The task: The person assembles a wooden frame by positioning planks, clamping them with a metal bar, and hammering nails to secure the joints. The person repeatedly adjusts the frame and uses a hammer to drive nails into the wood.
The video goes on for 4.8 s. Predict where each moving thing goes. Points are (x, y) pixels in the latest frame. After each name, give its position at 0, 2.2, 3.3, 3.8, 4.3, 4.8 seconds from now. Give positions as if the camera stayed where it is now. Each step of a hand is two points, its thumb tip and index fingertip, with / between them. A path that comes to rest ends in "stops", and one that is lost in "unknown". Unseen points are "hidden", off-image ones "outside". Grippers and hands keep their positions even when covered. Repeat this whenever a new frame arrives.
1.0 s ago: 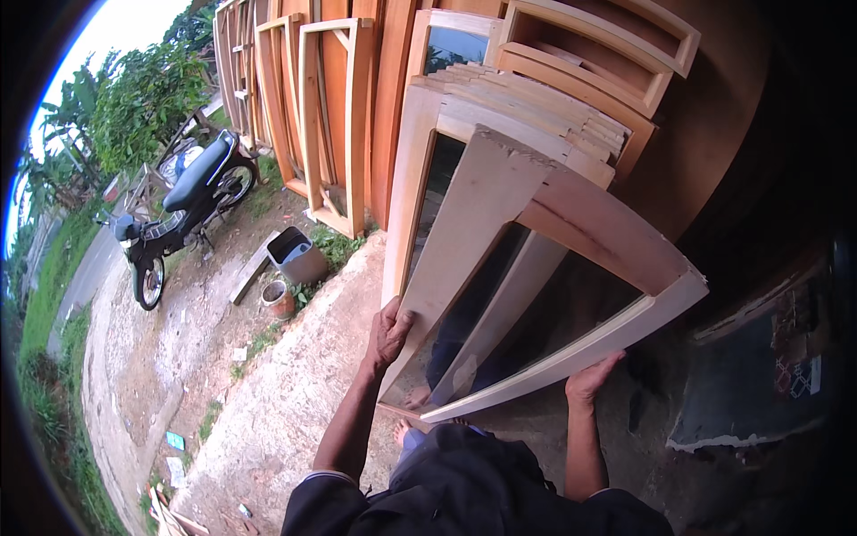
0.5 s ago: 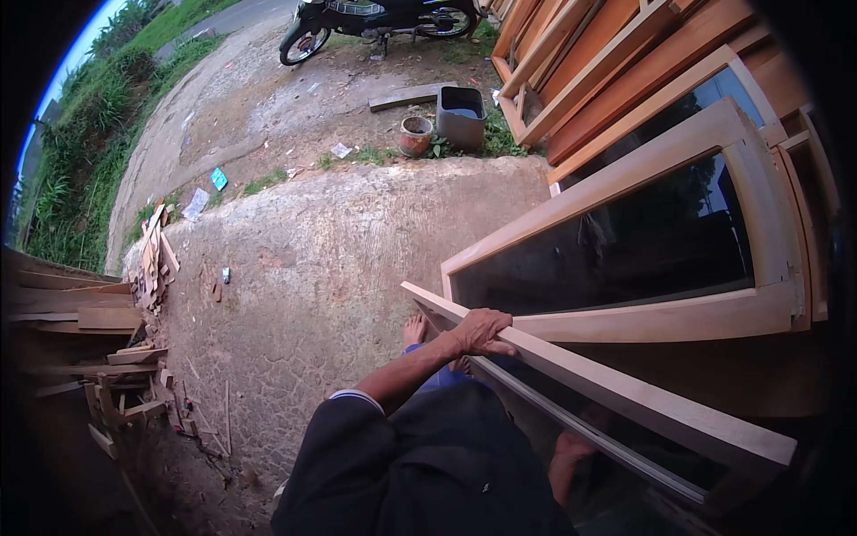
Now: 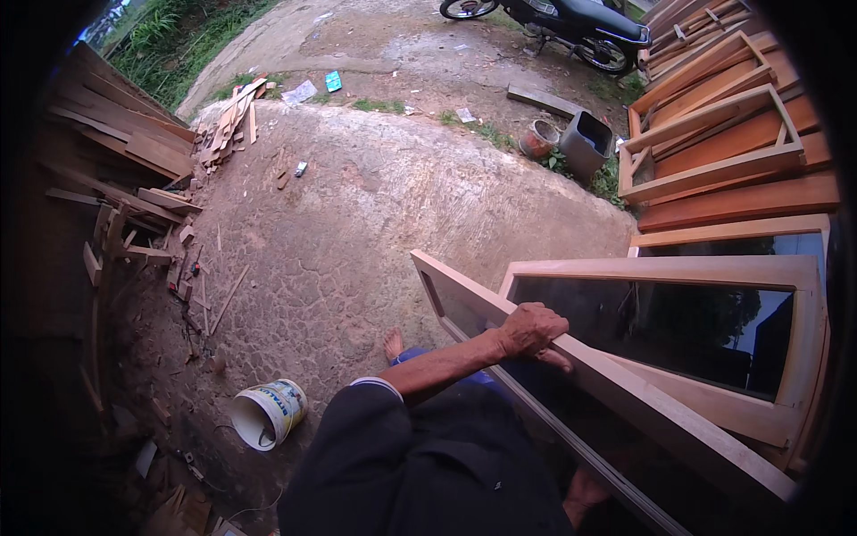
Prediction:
wooden window frame with glass pane: (562, 402) (105, 379) (88, 324) (94, 310) (99, 311) (86, 295)
left hand: (564, 373)/(552, 336) (80, 380)/(85, 393) (75, 332)/(82, 341) (83, 313)/(89, 320) (89, 314)/(94, 320) (90, 311)/(88, 301)
right hand: (621, 474)/(623, 455) (132, 324)/(131, 332) (96, 328)/(100, 333) (100, 320)/(103, 325) (99, 320)/(105, 329) (118, 322)/(123, 328)

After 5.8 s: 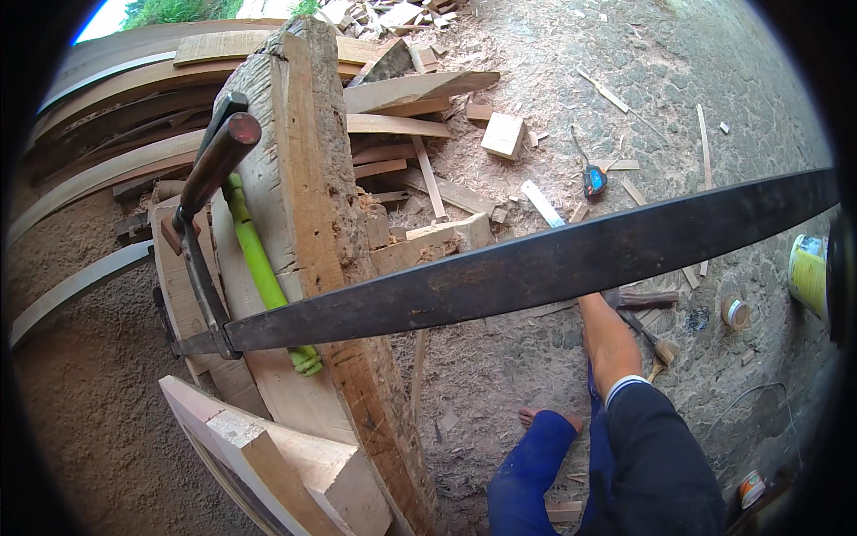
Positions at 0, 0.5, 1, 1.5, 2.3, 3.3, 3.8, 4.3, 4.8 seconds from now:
try square with red handle: (549, 214) (718, 401) (220, 510) (192, 467) (191, 450) outside (277, 43) (125, 169) (146, 256)
left hand: outside outside (445, 528)/(332, 485) (415, 479)/(322, 425) (420, 483)/(332, 430) (390, 504)/(309, 441) (389, 496)/(314, 436) (397, 489)/(327, 435) (382, 504)/(315, 444)
right hand: (572, 259)/(586, 259) (732, 401)/(737, 372) (366, 499)/(335, 415) (332, 458)/(309, 387) (343, 440)/(327, 398) (360, 33)/(359, 23) (343, 13)/(333, 19) (184, 110)/(187, 112) (178, 227)/(184, 215)

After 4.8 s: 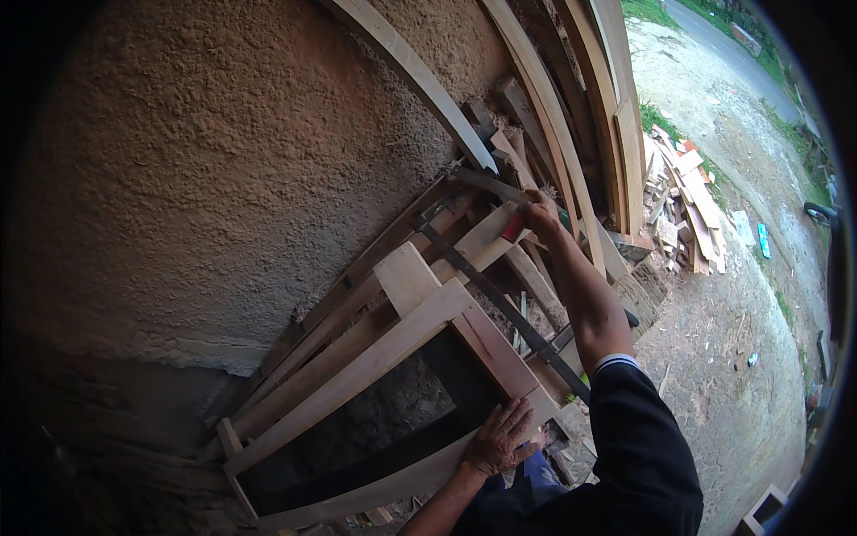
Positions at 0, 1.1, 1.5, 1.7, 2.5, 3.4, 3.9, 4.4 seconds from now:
long metal bar clamp: (529, 335) (561, 359) (562, 349) (566, 354) (518, 414) (502, 420) (500, 427) (496, 426)
left hand: (537, 444)/(532, 409) (534, 440)/(530, 406) (536, 436)/(531, 399) (538, 432)/(534, 398) (508, 442)/(520, 443) (512, 453)/(527, 449) (512, 450)/(517, 464) (508, 450)/(516, 473)
right hand: (523, 203)/(523, 191) (593, 407)/(604, 403) (588, 409)/(602, 408) (588, 419)/(604, 419) (550, 521)/(566, 521) (547, 525)/(564, 522) (591, 491)/(575, 484) (597, 468)/(599, 458)

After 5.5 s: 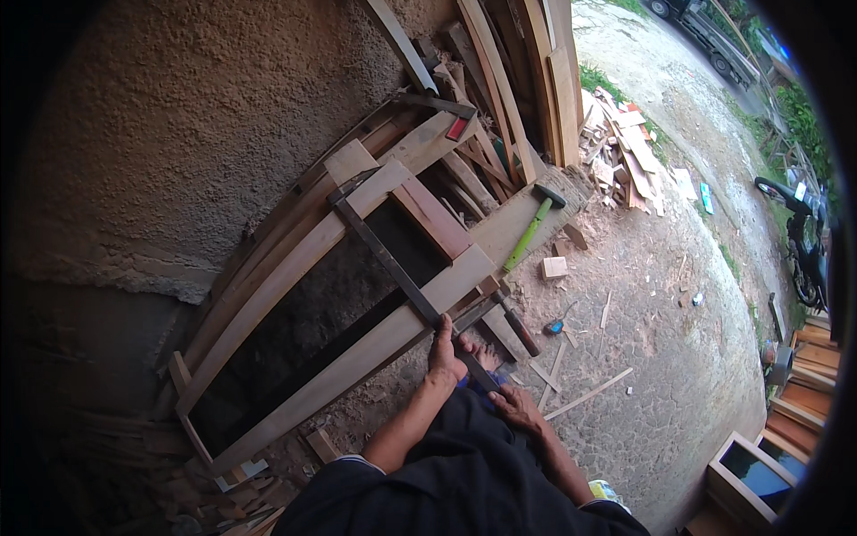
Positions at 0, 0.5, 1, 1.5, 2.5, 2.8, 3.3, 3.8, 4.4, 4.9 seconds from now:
long metal bar clamp: (431, 315) (430, 315) (432, 315) (435, 321) (446, 341) (446, 342) (447, 343) (441, 330) (453, 342) (451, 342)
left hand: (442, 314)/(453, 323) (443, 313)/(453, 328) (444, 313)/(454, 322) (439, 311)/(454, 337) (512, 296)/(497, 297) (510, 298)/(497, 297) (511, 297)/(499, 297) (499, 270)/(498, 256) (397, 192)/(374, 170) (400, 193)/(373, 169)
right hand: (491, 395)/(501, 401) (492, 398)/(496, 403) (520, 351)/(536, 335) (525, 339)/(529, 330) (512, 340)/(523, 323) (509, 327)/(509, 326) (501, 335)/(513, 336) (506, 330)/(519, 324) (508, 340)/(514, 331) (506, 338)/(515, 327)

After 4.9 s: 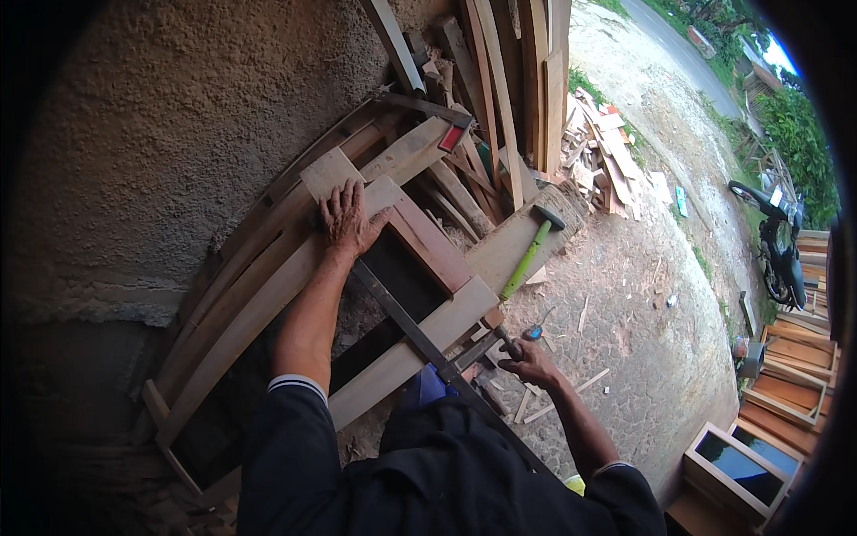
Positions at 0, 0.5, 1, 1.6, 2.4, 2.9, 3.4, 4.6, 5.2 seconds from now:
hammer with green handle: (529, 255) (529, 255) (529, 255) (529, 255) (529, 255) (529, 255) (529, 255) (543, 309) (489, 349)
right hand: (501, 363)/(509, 351) (503, 365)/(506, 355) (503, 365)/(504, 357) (505, 360)/(509, 350) (506, 363)/(511, 360) (504, 360)/(510, 351) (505, 358)/(509, 353) (534, 306)/(532, 297) (491, 334)/(478, 340)

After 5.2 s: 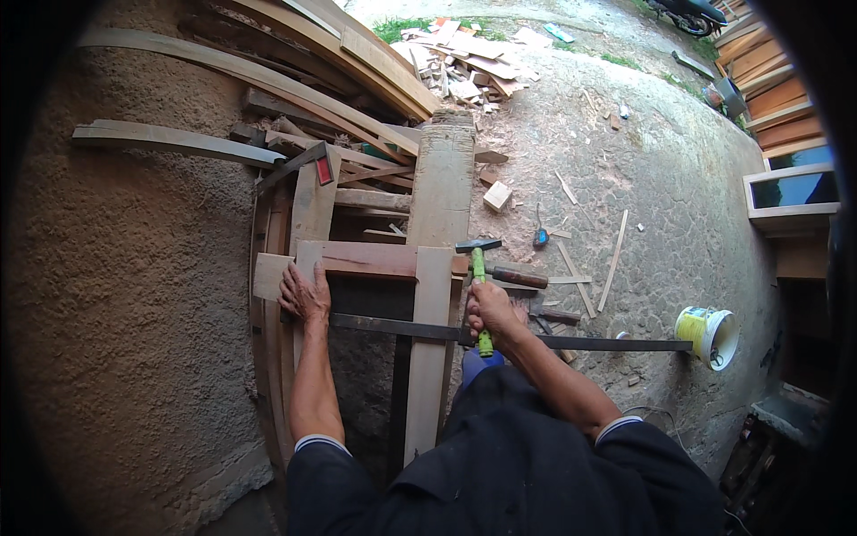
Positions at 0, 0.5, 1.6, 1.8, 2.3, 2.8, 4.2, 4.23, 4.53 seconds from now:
hammer with green handle: (481, 292) (477, 293) (441, 250) (434, 248) (466, 216) (461, 201) (466, 211) stops
right hand: (476, 279)/(472, 292) (484, 277)/(479, 289) (448, 254)/(450, 265) (441, 252)/(442, 261) (463, 221)/(464, 210) (466, 207)/(473, 184) (522, 300)/(525, 297) (520, 300)/(524, 296) (521, 284)/(518, 278)

